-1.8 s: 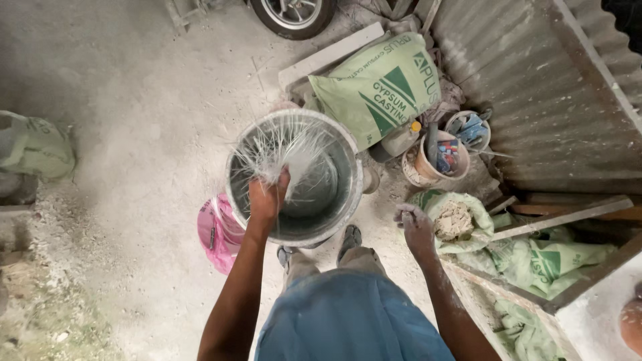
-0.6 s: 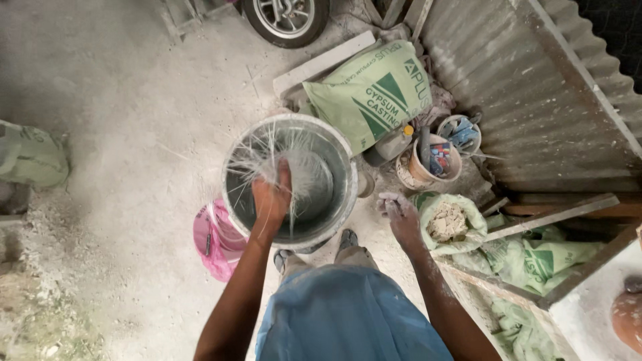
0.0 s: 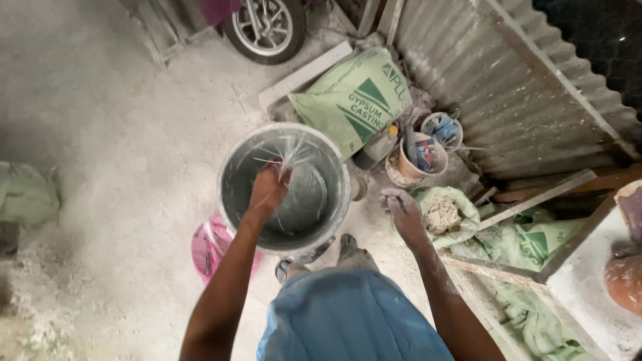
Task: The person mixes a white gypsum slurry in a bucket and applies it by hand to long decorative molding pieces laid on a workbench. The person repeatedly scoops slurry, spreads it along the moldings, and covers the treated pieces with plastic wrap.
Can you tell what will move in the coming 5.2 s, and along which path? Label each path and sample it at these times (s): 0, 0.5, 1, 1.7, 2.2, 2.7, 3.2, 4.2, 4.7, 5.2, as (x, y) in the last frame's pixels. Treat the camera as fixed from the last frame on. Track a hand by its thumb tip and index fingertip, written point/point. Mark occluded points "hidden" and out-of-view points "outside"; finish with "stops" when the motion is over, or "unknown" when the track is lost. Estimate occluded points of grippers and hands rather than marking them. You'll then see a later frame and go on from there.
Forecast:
orange bucket of gypsum slurry: (626, 284) (626, 284) (626, 284) (626, 284) outside outside outside outside outside outside
left hand: (290, 165)/(286, 166) (277, 146)/(281, 133) (366, 209)/(365, 202) (556, 285)/(554, 279) (608, 245)/(612, 235) (640, 229)/outside (630, 269)/(619, 283) (615, 290)/(605, 294) (595, 263)/(579, 272) (540, 278)/(532, 261)
right hand: (392, 198)/(385, 194) (427, 249)/(421, 242) (494, 324)/(488, 314) outside outside outside outside outside outside (608, 251)/(591, 250)

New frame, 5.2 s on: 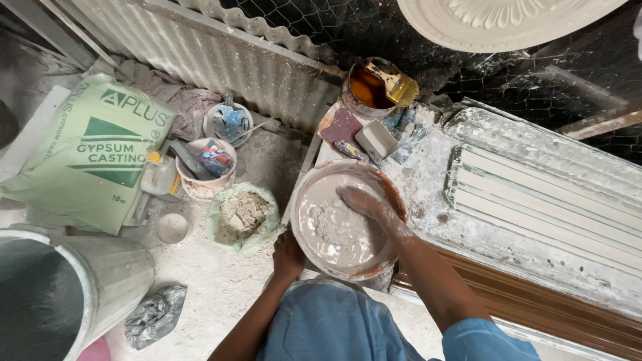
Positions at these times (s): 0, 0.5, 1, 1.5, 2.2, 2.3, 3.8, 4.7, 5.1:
left hand: (303, 247)/(292, 233) (303, 245)/(297, 233) (298, 240)/(290, 228) (291, 251)/(288, 242) (295, 249)/(290, 238) (291, 250)/(290, 236) (297, 234)/(287, 221) stops
right hand: (339, 188)/(338, 190) (335, 197)/(334, 199) (325, 238)/(337, 244) (344, 228)/(343, 224) (316, 198)/(308, 196) (319, 201)/(313, 199) (342, 215)/(343, 216) (323, 225)/(334, 225) (332, 231)/(334, 227)

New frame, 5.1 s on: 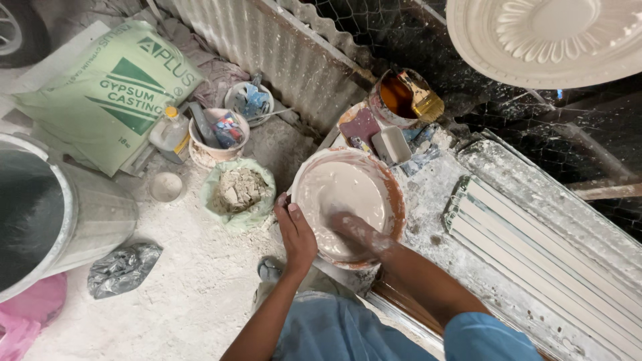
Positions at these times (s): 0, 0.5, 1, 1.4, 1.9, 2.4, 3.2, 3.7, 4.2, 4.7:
right hand: (324, 221)/(326, 218) (315, 211)/(319, 209) (331, 203)/(334, 205) (315, 202)/(320, 204) (335, 192)/(332, 191) (342, 211)/(337, 214) (337, 202)/(335, 201) (325, 220)/(325, 217) (320, 209)/(320, 206) (325, 207)/(324, 205)

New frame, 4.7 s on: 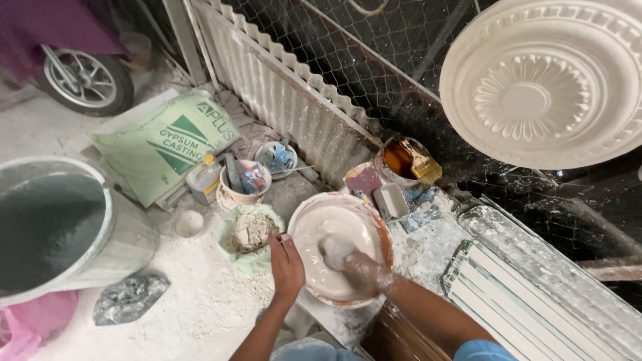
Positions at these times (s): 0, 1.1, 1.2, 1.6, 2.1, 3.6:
right hand: (325, 253)/(325, 252) (318, 260)/(318, 254) (315, 267)/(314, 260) (329, 264)/(325, 256) (321, 271)/(316, 261) (347, 280)/(339, 268)

